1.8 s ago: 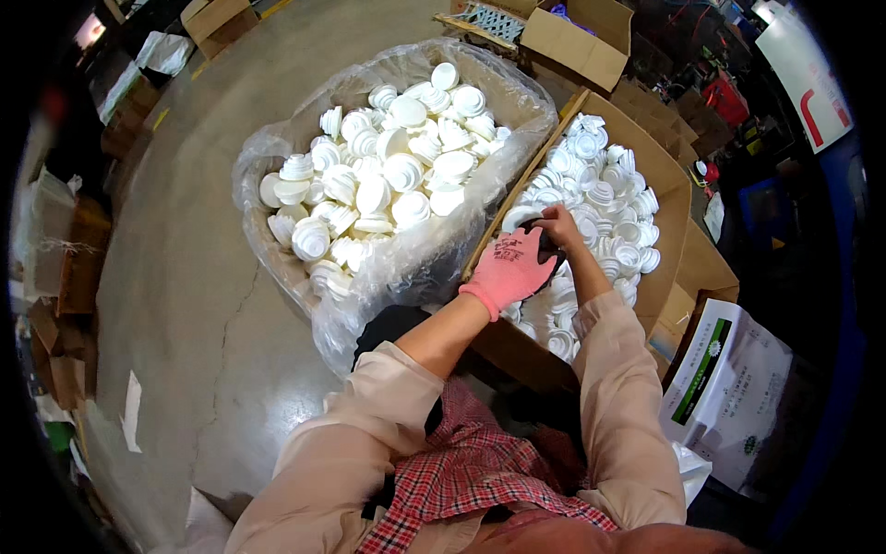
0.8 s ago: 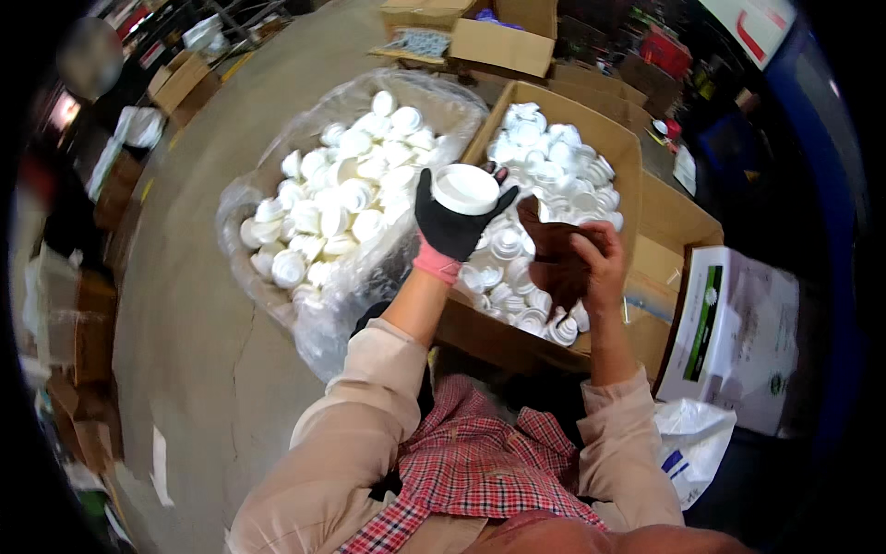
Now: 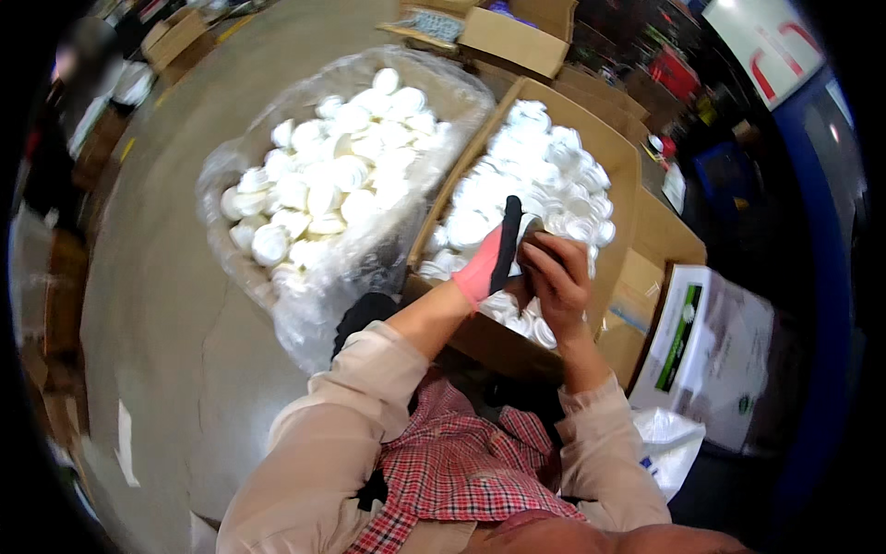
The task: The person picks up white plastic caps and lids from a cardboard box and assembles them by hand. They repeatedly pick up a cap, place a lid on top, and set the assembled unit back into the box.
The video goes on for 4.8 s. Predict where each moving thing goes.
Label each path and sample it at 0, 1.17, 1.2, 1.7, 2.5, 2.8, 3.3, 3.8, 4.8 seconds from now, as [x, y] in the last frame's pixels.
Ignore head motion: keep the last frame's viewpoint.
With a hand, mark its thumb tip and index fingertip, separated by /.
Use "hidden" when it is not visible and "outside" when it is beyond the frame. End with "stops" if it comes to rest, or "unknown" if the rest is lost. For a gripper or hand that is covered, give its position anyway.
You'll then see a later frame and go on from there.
brown cloth: [525, 266] [498, 316] stops
shallow white plastic cap: [523, 238] [484, 195] [484, 195] [521, 227] [537, 231] [533, 239] [530, 240] [529, 240] [544, 235]
stepped white plastic lid: hidden [557, 249] [557, 247] [563, 247] [594, 240] [551, 244] [545, 243] [545, 243] [548, 228]
left hand: [523, 210]/[545, 234] [446, 159]/[507, 167] [445, 159]/[506, 167] [546, 255]/[540, 210] [551, 242]/[548, 203] [549, 260]/[553, 207] [543, 256]/[551, 210] [543, 255]/[548, 212] [525, 208]/[546, 221]
right hand: [537, 264]/[536, 248] [539, 254]/[549, 257] [542, 253]/[552, 255] [576, 259]/[584, 230] [572, 272]/[616, 226] [542, 279]/[567, 227] [540, 277]/[558, 227] [537, 279]/[555, 229] [565, 266]/[580, 214]

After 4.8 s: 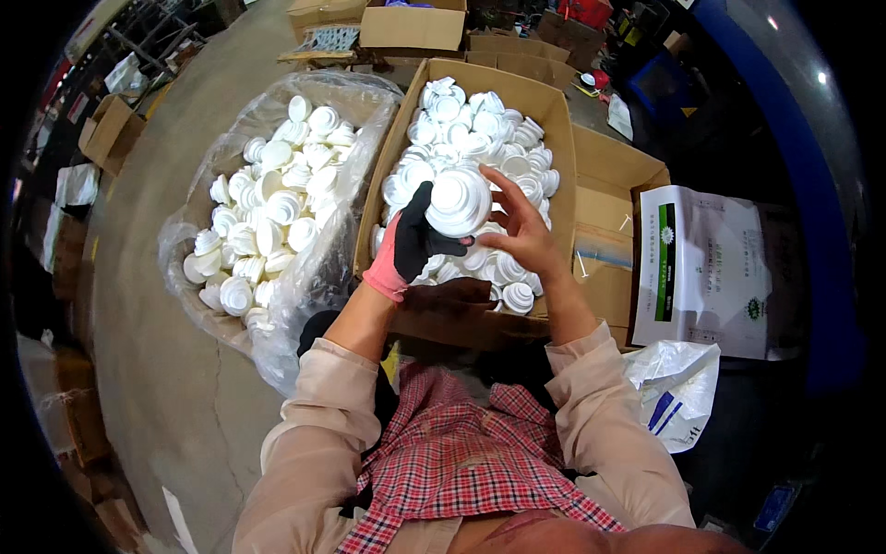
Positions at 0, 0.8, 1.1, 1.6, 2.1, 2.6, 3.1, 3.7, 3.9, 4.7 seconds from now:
shallow white plastic cap: hidden hidden [400, 266] [429, 228] [433, 212] [444, 208] [441, 214] [432, 218] [432, 217] [439, 213]
stepped white plastic lid: hidden hidden hidden hidden [468, 203] [489, 200] [458, 210] [446, 216] [451, 213] [456, 211]
left hand: [423, 188]/[457, 192] [300, 196]/[322, 184] [342, 186]/[357, 174] [387, 196]/[395, 187] [432, 208]/[434, 183] [464, 234]/[446, 177] [424, 191]/[458, 188] [461, 243]/[438, 178] [462, 242]/[440, 181] [452, 226]/[446, 186]
right hand: [482, 230]/[485, 173] [449, 249]/[452, 226] [407, 283]/[409, 273] [446, 219]/[446, 215] [498, 202]/[491, 187] [475, 234]/[492, 176] [461, 246]/[458, 199] [452, 247]/[454, 193] stops

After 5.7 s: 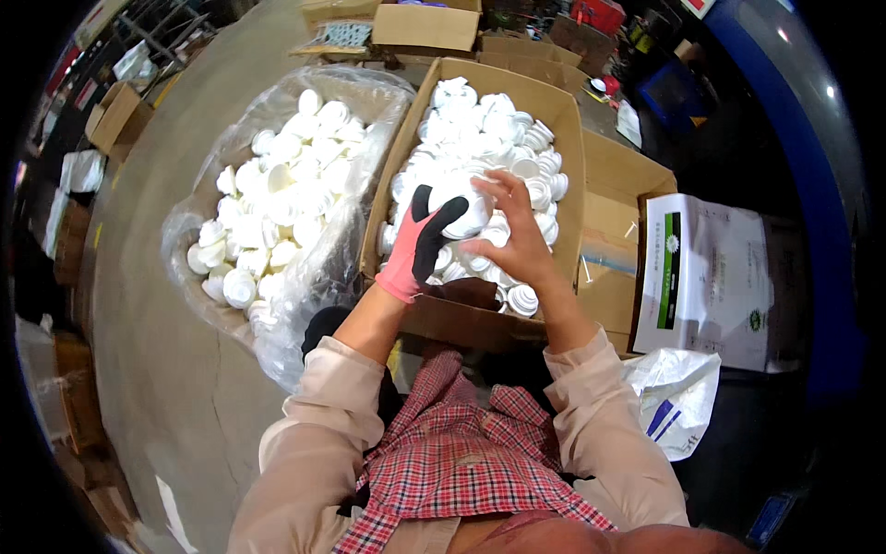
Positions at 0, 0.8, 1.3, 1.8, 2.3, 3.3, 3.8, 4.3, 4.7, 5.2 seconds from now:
shallow white plastic cap: [458, 206] [448, 219] [448, 218] [450, 218] [491, 224] [459, 231] [457, 239] [452, 249] [449, 235] [444, 246]
stepped white plastic lid: [462, 201] [465, 217] [466, 218] [467, 218] [493, 214] [460, 224] [458, 233] [452, 243] [450, 226] [445, 239]
left hand: [466, 220]/[462, 191] [467, 234]/[460, 184] [461, 230]/[459, 183] [466, 230]/[461, 184] [485, 241]/[468, 203] [442, 205]/[463, 201] [454, 218]/[466, 212] [447, 230]/[456, 223] [444, 241]/[434, 212] [442, 231]/[444, 219]
right hand: [473, 234]/[483, 181] [468, 251]/[477, 194] [469, 250]/[471, 196] [468, 254]/[470, 197] [521, 188]/[505, 204] [466, 281]/[474, 192] [465, 289]/[472, 200] [453, 296]/[461, 213] [449, 275]/[464, 185] [445, 297]/[453, 205]

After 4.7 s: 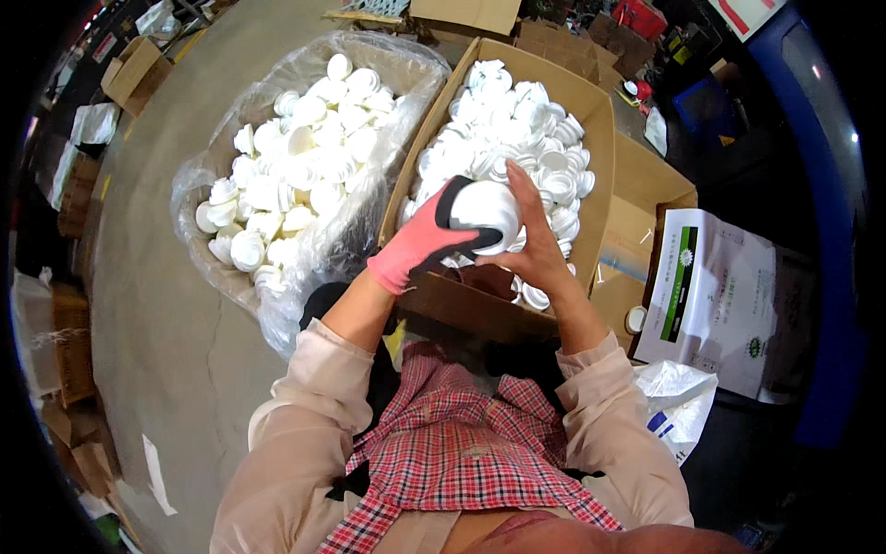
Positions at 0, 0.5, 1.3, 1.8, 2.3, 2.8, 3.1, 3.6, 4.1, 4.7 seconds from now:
shallow white plastic cap: [485, 220] [479, 231] [374, 150] hidden hidden hidden hidden hidden hidden hidden
stepped white plastic lid: [487, 212] [480, 224] [372, 142] hidden hidden hidden hidden hidden hidden hidden
clear plastic liner bag: [335, 244] [335, 244] [335, 244] [335, 244] [335, 244] [335, 244] [348, 214] [333, 209] [371, 240] [346, 211]
left hand: [480, 226]/[472, 195] [479, 215]/[481, 204] [376, 163]/[369, 147] [391, 180]/[385, 160] [327, 190]/[325, 162] [289, 195]/[282, 171] [328, 199]/[322, 175] [321, 194]/[305, 183] [379, 264]/[381, 239] [340, 293]/[351, 272]
right hand: [478, 262]/[507, 172] [472, 284]/[495, 191] [499, 237]/[500, 205] [462, 304]/[466, 277] [456, 303]/[457, 287] [457, 302]/[460, 290] [456, 296]/[460, 283] [455, 295]/[462, 283] [453, 295]/[461, 284] [473, 284]/[475, 257]

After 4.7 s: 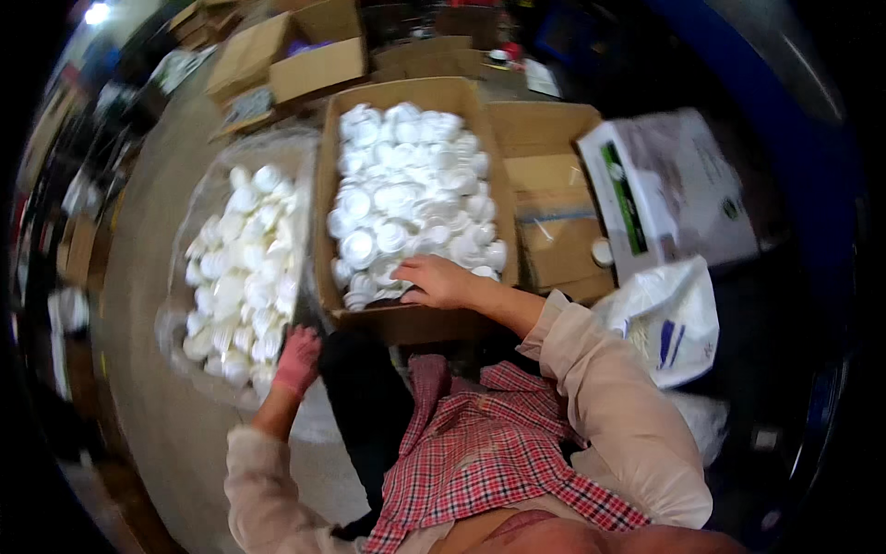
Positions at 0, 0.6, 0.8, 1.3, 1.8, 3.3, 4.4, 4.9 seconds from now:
brown cloth: [392, 301] [392, 301] [392, 301] [392, 301] [392, 301] [392, 301] [405, 209] [386, 248]
shallow white plastic cap: [602, 252] [602, 252] [602, 258] [598, 253] [449, 206] [346, 218] [330, 214] [377, 218]
left hand: [318, 360]/[318, 339] [460, 306]/[465, 280] [437, 302]/[440, 274] [453, 312]/[457, 282] [455, 245]/[417, 194] [323, 211]/[349, 191] [353, 211]/[347, 186] [365, 223]/[402, 217]
right hand: [410, 302]/[401, 279] [577, 261]/[588, 264] [600, 262]/[607, 281] [591, 251]/[604, 254] [469, 213]/[459, 175] [525, 269]/[521, 257] [417, 209]/[411, 184] [398, 254]/[377, 240]

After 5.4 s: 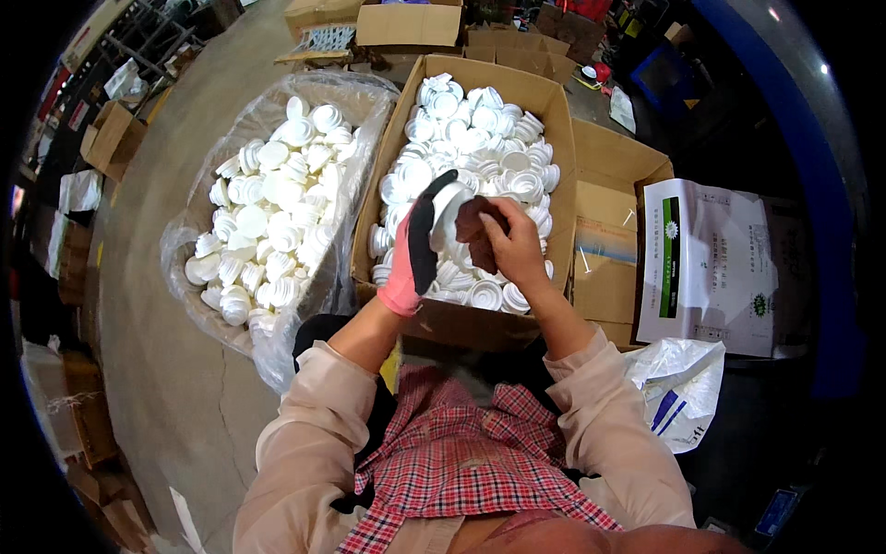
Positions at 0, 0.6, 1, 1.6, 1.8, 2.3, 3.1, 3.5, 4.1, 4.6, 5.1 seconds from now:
brown cloth: [478, 231] [449, 265] [444, 242] [431, 262] [443, 250] [460, 239] [463, 288] stops
shallow white plastic cap: [448, 217] [395, 223] hidden hidden hidden hidden hidden hidden hidden hidden hidden
shallow white plastic cap: hidden [432, 252] [416, 228] [442, 212] [440, 235] [432, 215] [396, 190] [427, 208] [437, 217] [438, 217] [461, 227]
stepped white plastic lid: hidden hidden hidden hidden hidden hidden [499, 218] [475, 199] [453, 216] [455, 216] [468, 220]
left hand: [439, 210]/[454, 181] [399, 206]/[392, 205] [409, 206]/[431, 192] [401, 186]/[455, 201] [429, 204]/[464, 232] [420, 208]/[427, 180] [337, 170]/[404, 155] [409, 203]/[431, 178] [442, 210]/[452, 178] [457, 230]/[449, 179] [475, 242]/[470, 187]
right hand: [484, 222]/[483, 206] [453, 254]/[445, 243] [451, 235]/[441, 202] [440, 261]/[426, 245] [455, 240]/[442, 223] [457, 230]/[458, 225] [500, 217]/[510, 217] [488, 227]/[498, 202] [462, 253]/[461, 202] [463, 254]/[458, 205] [484, 217]/[479, 185]

